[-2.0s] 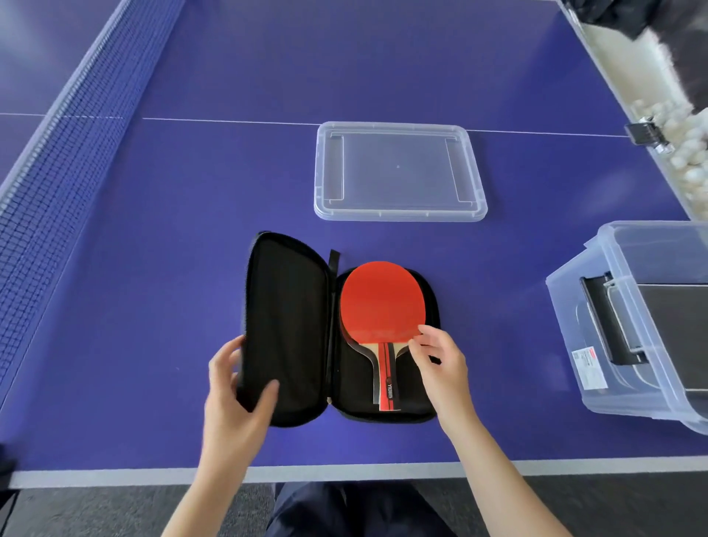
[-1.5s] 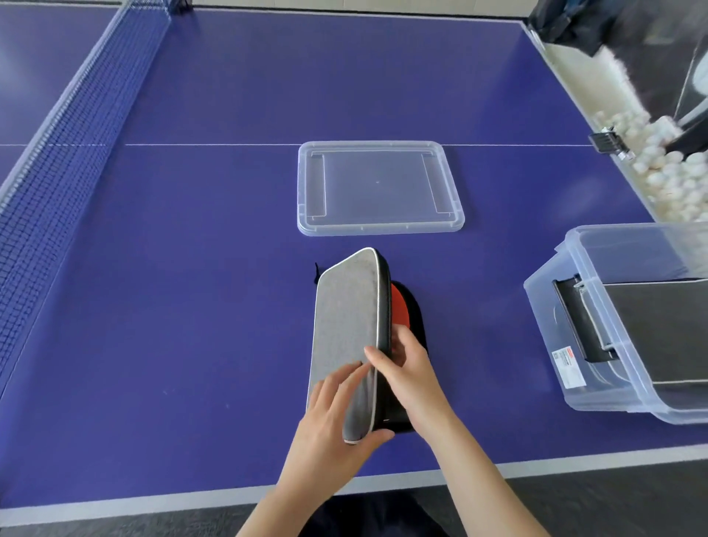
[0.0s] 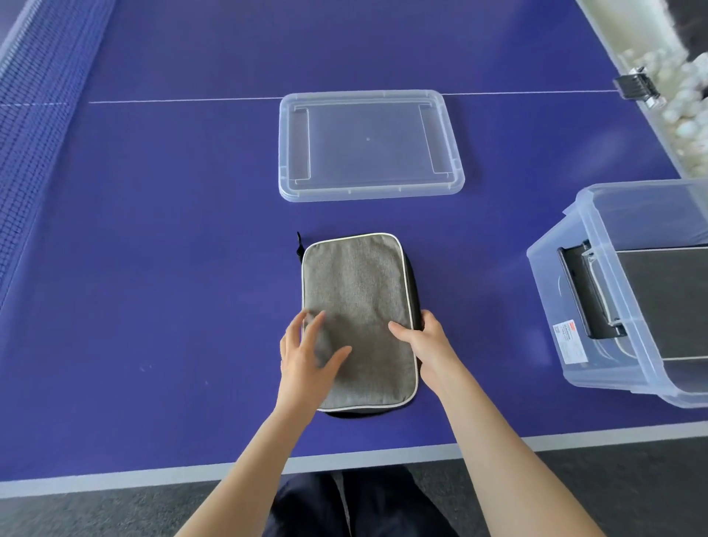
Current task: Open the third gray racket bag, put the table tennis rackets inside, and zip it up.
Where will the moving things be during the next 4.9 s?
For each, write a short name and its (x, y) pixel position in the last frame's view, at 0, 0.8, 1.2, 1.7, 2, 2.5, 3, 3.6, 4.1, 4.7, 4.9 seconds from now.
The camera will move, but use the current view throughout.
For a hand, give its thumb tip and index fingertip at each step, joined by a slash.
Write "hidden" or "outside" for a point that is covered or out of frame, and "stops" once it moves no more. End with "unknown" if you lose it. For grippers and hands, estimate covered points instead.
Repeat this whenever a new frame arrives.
gray zippered racket bag: (360, 323) (366, 305) (340, 286) (264, 272) (252, 266) (250, 268) (249, 268) (243, 265) (267, 267) (288, 308) (288, 326)
left hand: (347, 346)/(324, 310) (324, 293)/(320, 283) (298, 269)/(275, 258) (233, 269)/(208, 285) (228, 266)/(203, 288) (229, 266)/(205, 291) (228, 265)/(202, 289) (215, 255)/(185, 273) (224, 256)/(195, 257) (242, 290)/(225, 261) (237, 315)/(235, 275)
right hand: (388, 325)/(399, 314) (404, 311)/(409, 285) (389, 278)/(395, 266) (292, 377)/(293, 380) (279, 355)/(274, 369) (278, 359)/(282, 374) (278, 359)/(289, 368) (323, 349)/(330, 376) (388, 303)/(384, 309) (382, 264)/(375, 260) (394, 259)/(388, 257)

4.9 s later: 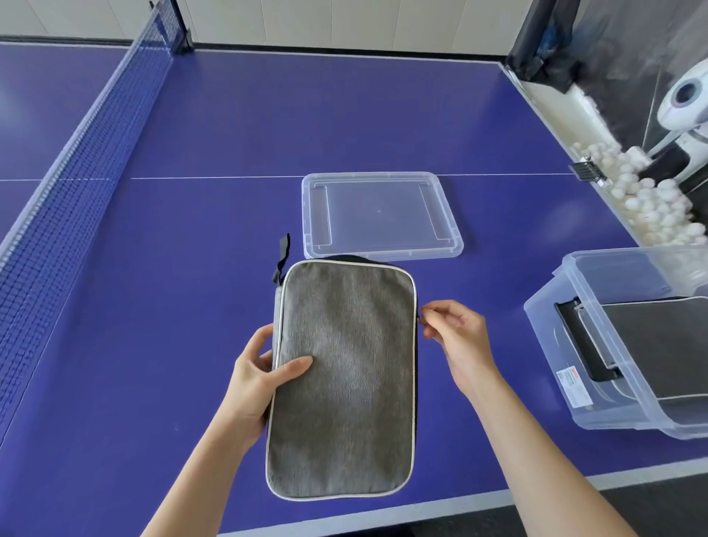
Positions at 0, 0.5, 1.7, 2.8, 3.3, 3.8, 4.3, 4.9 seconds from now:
gray zippered racket bag: (344, 376) (347, 377) (340, 373) (330, 351) (397, 367) (634, 446) outside outside
left hand: (314, 366)/(299, 332) (328, 370)/(314, 325) (342, 353)/(327, 313) (301, 325)/(295, 304) (366, 335)/(355, 310) (579, 397)/(545, 357) (675, 371)/(651, 344) outside/(673, 257)
right hand: (427, 315)/(421, 313) (444, 289)/(431, 285) (360, 261)/(355, 252) (371, 330)/(383, 319) (437, 346)/(447, 332) (672, 412)/(666, 388) outside outside

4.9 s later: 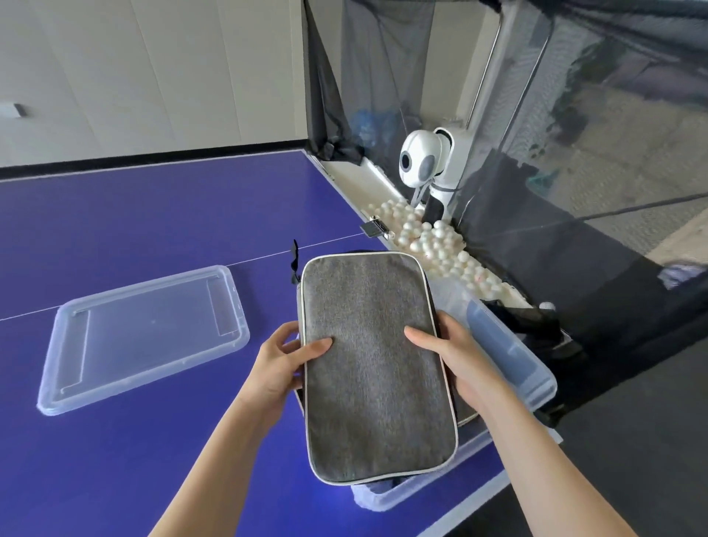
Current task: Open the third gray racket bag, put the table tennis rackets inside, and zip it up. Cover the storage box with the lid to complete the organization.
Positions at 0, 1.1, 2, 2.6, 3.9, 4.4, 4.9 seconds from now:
gray zippered racket bag: (374, 363) (431, 307) (427, 370) (423, 377) stops
left hand: (331, 344)/(323, 328) (402, 329)/(364, 334) (382, 401)/(352, 398) (397, 404)/(360, 409) (192, 374)/(143, 358) (54, 374)/(14, 365) (60, 362)/(17, 365)
right hand: (402, 329)/(405, 316) (497, 305)/(476, 284) (459, 331)/(455, 321) (451, 343)/(455, 320) (298, 307)/(300, 281) (228, 305)/(242, 287) (222, 307)/(243, 300)

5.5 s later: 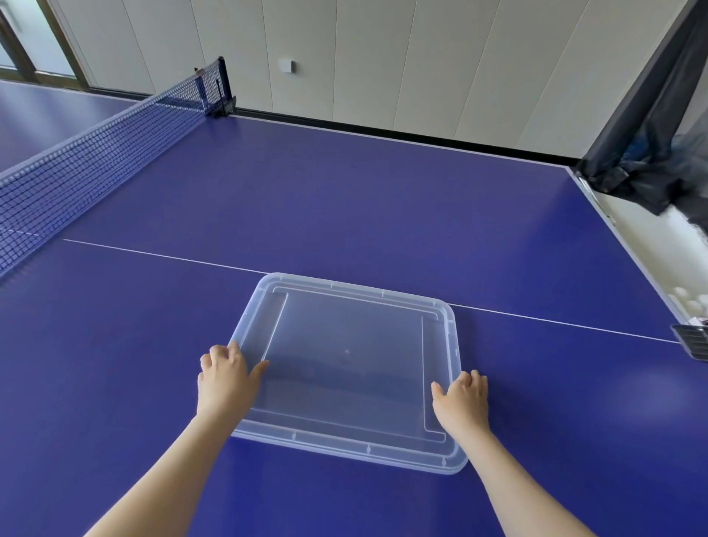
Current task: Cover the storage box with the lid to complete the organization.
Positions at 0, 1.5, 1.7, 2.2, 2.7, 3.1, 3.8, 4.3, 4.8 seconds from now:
clear plastic box lid: (347, 363) outside outside outside outside outside outside outside outside
left hand: (260, 359)/(233, 354) outside outside outside outside outside outside outside outside
right hand: (437, 379)/(467, 374) outside outside outside outside outside outside outside outside

